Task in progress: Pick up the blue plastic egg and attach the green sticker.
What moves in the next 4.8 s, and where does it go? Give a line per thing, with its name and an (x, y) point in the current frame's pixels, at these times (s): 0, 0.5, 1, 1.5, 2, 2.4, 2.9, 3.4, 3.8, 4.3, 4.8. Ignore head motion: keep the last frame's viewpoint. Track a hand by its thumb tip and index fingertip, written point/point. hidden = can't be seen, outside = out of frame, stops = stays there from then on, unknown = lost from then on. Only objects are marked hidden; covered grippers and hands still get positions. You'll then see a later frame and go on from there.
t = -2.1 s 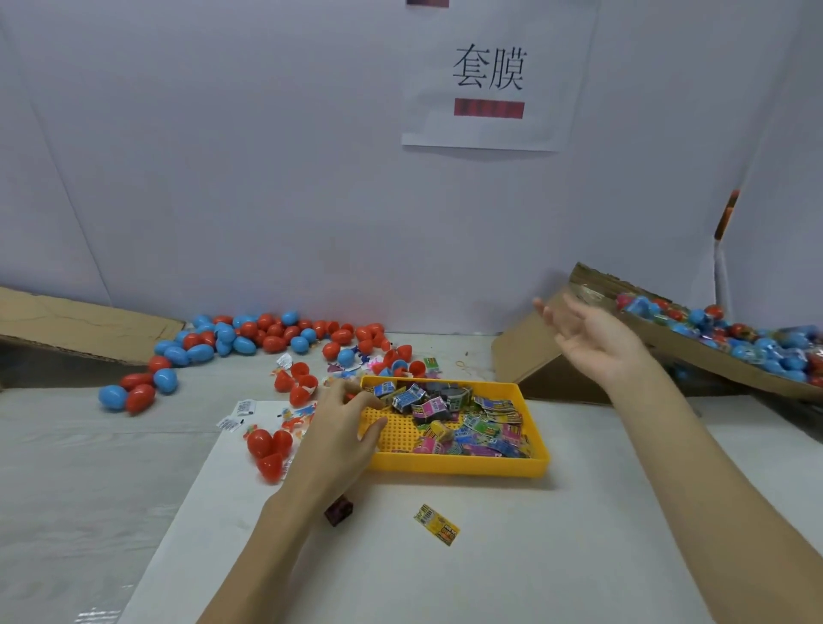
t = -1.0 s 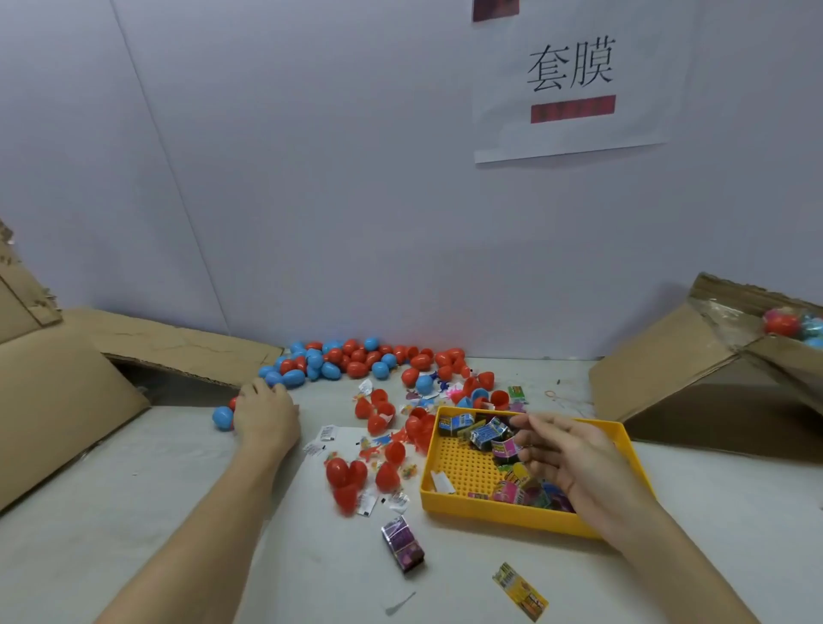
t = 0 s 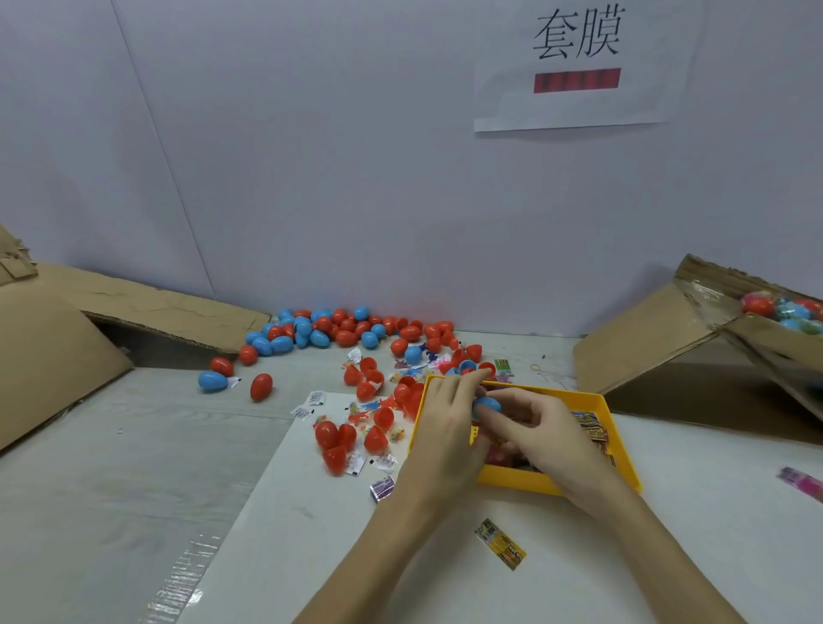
blue plastic egg: (486, 408) (481, 404) (479, 406) (440, 389) (443, 389) (451, 397) (464, 394) (484, 405) (485, 403) (488, 410) (480, 398)
green sticker sleeve: hidden hidden hidden hidden hidden hidden (544, 415) (514, 408) (516, 408) (505, 410) (495, 388)
left hand: (484, 426)/(490, 374) (478, 408)/(478, 380) (489, 416)/(486, 384) (454, 390)/(456, 372) (457, 397)/(457, 370) (465, 406)/(465, 377) (474, 400)/(471, 372) (488, 411)/(484, 388) (486, 408)/(483, 382) (497, 418)/(482, 384) (480, 402)/(476, 378)
right hand: (481, 406)/(475, 395) (496, 394)/(488, 392) (494, 401)/(490, 399) (539, 408)/(512, 391) (555, 409)/(544, 395) (540, 435)/(547, 427) (550, 408)/(545, 408) (524, 393)/(517, 405) (523, 389)/(508, 408) (506, 395)/(493, 405) (498, 401)/(500, 377)

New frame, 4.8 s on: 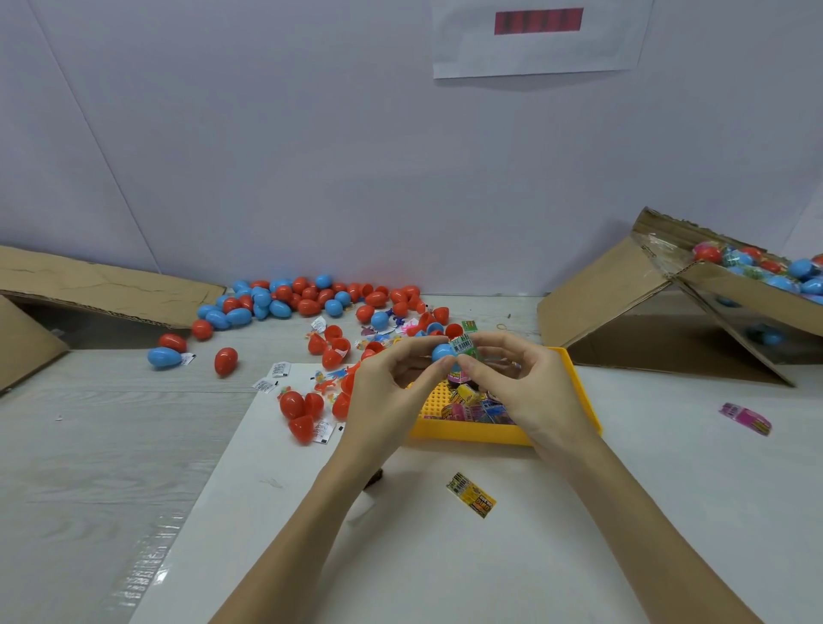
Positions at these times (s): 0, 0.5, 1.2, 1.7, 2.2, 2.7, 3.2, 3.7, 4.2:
green sticker sleeve: (462, 345) (463, 342) (461, 361) (456, 367) (459, 371) (450, 370) (451, 358) (459, 344) (457, 337)
left hand: (448, 360)/(443, 337) (451, 362)/(443, 327) (448, 359)/(451, 327) (442, 355)/(452, 325) (441, 361)/(454, 336) (441, 355)/(450, 339) (450, 382)/(449, 327) (448, 370)/(437, 335) (438, 350)/(437, 331)
right hand: (465, 357)/(467, 334) (465, 353)/(463, 328) (464, 349)/(453, 334) (457, 351)/(439, 346) (454, 353)/(443, 350) (456, 356)/(447, 351) (443, 368)/(453, 350) (449, 364)/(458, 332) (455, 358)/(456, 318)

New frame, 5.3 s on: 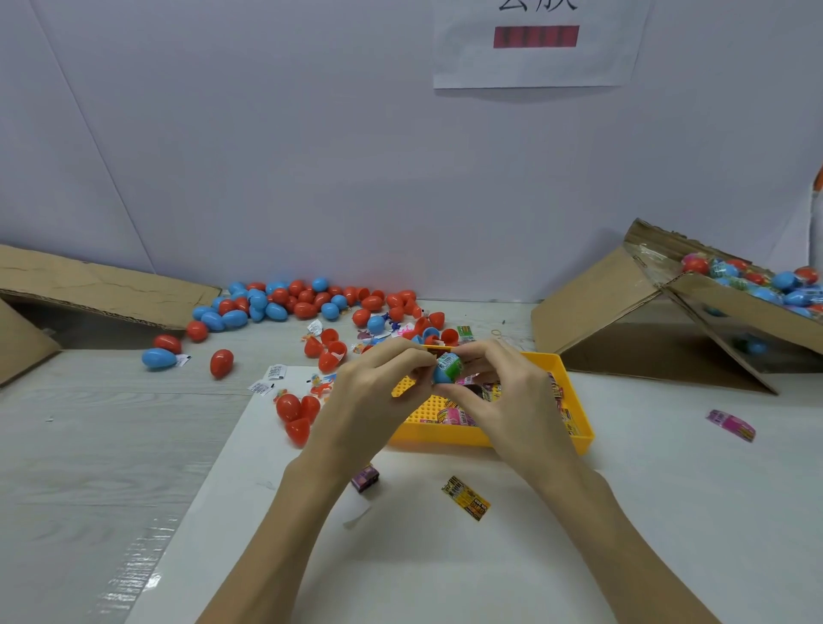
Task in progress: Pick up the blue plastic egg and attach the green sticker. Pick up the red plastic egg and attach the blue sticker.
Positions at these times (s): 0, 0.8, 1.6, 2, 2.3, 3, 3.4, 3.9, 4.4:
blue plastic egg: (446, 369) (573, 268) hidden hidden hidden hidden hidden hidden hidden
green sticker sleeve: (450, 365) (575, 265) hidden hidden hidden hidden hidden hidden hidden
red plastic egg: (221, 363) (221, 363) (221, 363) (289, 350) (346, 339) (451, 362) (457, 368) (442, 366) (396, 358)
left hand: (427, 374)/(428, 363) (432, 385)/(433, 367) (424, 388)/(394, 336) (230, 364)/(226, 361) (359, 344)/(350, 325) (453, 377)/(452, 339) (451, 370)/(445, 348) (439, 362)/(437, 347) (408, 356)/(406, 336)
right hand: (434, 386)/(451, 349) (571, 268)/(569, 260) (492, 348)/(471, 352) (482, 352)/(465, 357) (478, 354)/(462, 357) (466, 351)/(451, 352) (464, 366)/(451, 351) (467, 365)/(457, 347) (478, 370)/(469, 366)

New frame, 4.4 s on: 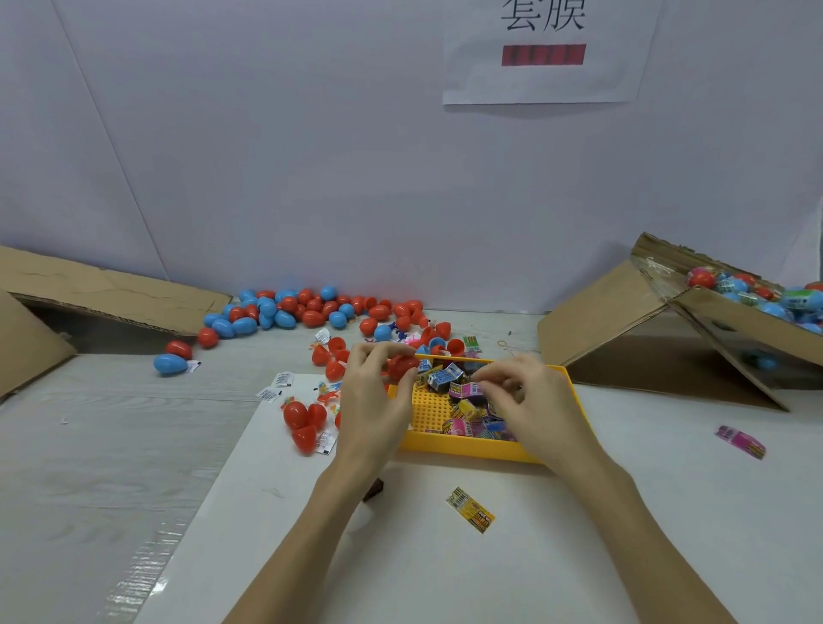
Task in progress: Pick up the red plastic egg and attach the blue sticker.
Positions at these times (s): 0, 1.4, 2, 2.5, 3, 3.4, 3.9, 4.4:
red plastic egg: (403, 368) (456, 382) (458, 389) (440, 390) (446, 366) (436, 389) (449, 381) (451, 382)
blue sticker sleeve: hidden (484, 380) (482, 381) (467, 382) (472, 387) stops
left hand: (415, 366)/(413, 346) (465, 381)/(457, 355) (466, 381)/(466, 358) (470, 388)/(463, 375) (458, 385)/(466, 372) (465, 383)/(462, 377) (453, 377)/(457, 350) (458, 378)/(452, 361)

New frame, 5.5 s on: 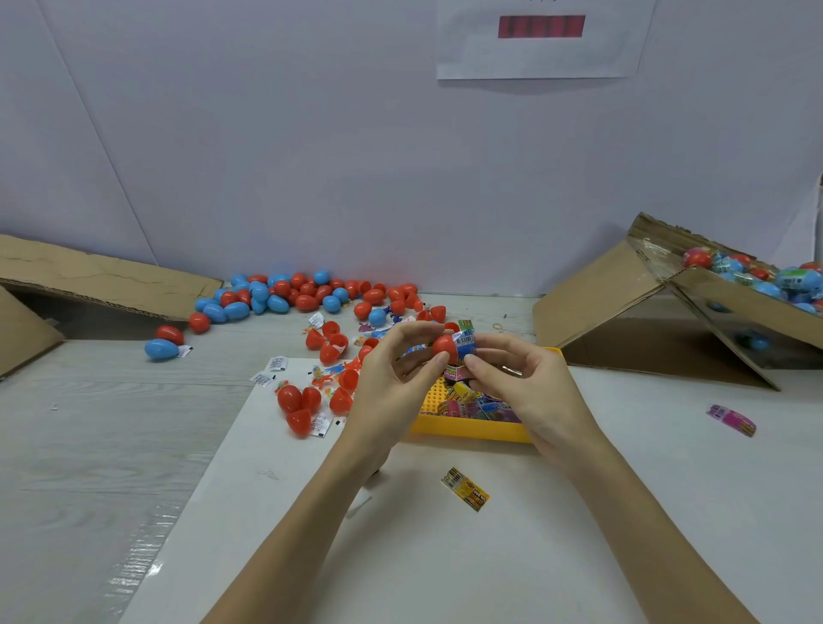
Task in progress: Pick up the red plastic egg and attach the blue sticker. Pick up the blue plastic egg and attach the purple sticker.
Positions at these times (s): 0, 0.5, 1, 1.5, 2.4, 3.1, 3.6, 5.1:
red plastic egg: (447, 347) (452, 341) (456, 346) (459, 353) (483, 338) hidden hidden hidden
blue sticker sleeve: (464, 342) (468, 352) (464, 359) (463, 361) (479, 350) hidden hidden hidden
blue plastic egg: (161, 349) (161, 349) (161, 349) (161, 349) (161, 349) (161, 349) hidden (444, 355)
left hand: (447, 352)/(443, 326) (455, 356)/(448, 312) (449, 351)/(454, 321) (444, 356)/(451, 330) (449, 374)/(447, 327) (439, 380)/(428, 343) (207, 329)/(185, 321) (447, 370)/(442, 336)
right hand: (468, 357)/(468, 334) (475, 340)/(455, 340) (467, 345)/(445, 345) (464, 347)/(445, 345) (482, 335)/(476, 336) (482, 341)/(461, 344) (478, 346)/(459, 348) (452, 366)/(450, 355)

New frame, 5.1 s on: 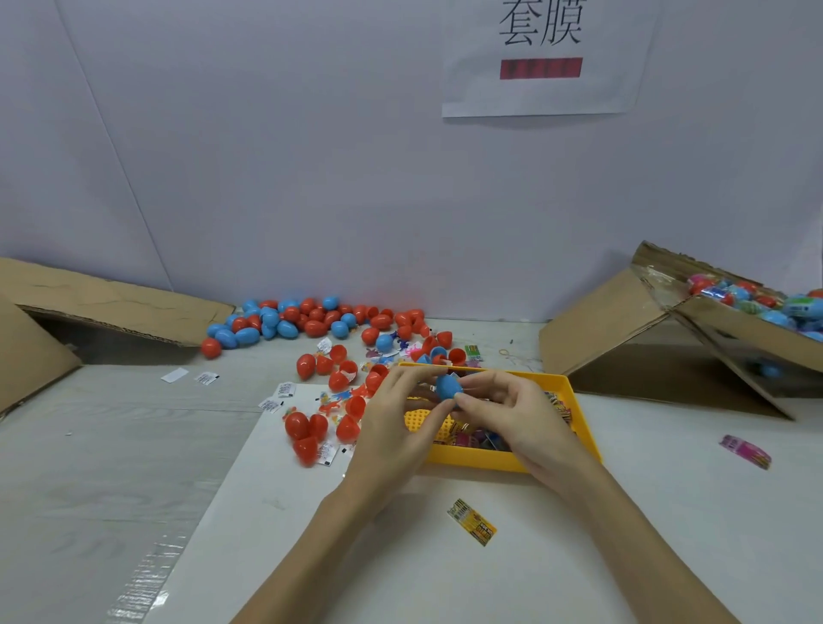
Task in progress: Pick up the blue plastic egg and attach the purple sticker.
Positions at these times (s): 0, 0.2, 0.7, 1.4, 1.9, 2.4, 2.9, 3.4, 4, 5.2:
blue plastic egg: (449, 386) (440, 396) (446, 387) (442, 393) (432, 393) (433, 395) (436, 401) (439, 403) (444, 399) (446, 394)
purple sticker sleeve: hidden hidden hidden hidden hidden (515, 405) (500, 402) (498, 389) (472, 396) (458, 379)
left hand: (452, 399)/(448, 365) (448, 407)/(455, 367) (448, 392)/(447, 365) (448, 401)/(446, 373) (425, 382)/(436, 374) (438, 394)/(439, 375) (442, 395)/(444, 381) (443, 396)/(447, 382) (438, 387)/(446, 381) (448, 398)/(446, 370)
right hand: (458, 395)/(456, 383) (459, 389)/(442, 393) (452, 396)/(449, 370) (464, 394)/(453, 371) (508, 391)/(499, 386) (520, 408)/(524, 397) (510, 397)/(504, 405) (508, 388)/(503, 389) (476, 382)/(473, 390) (465, 384)/(464, 367)

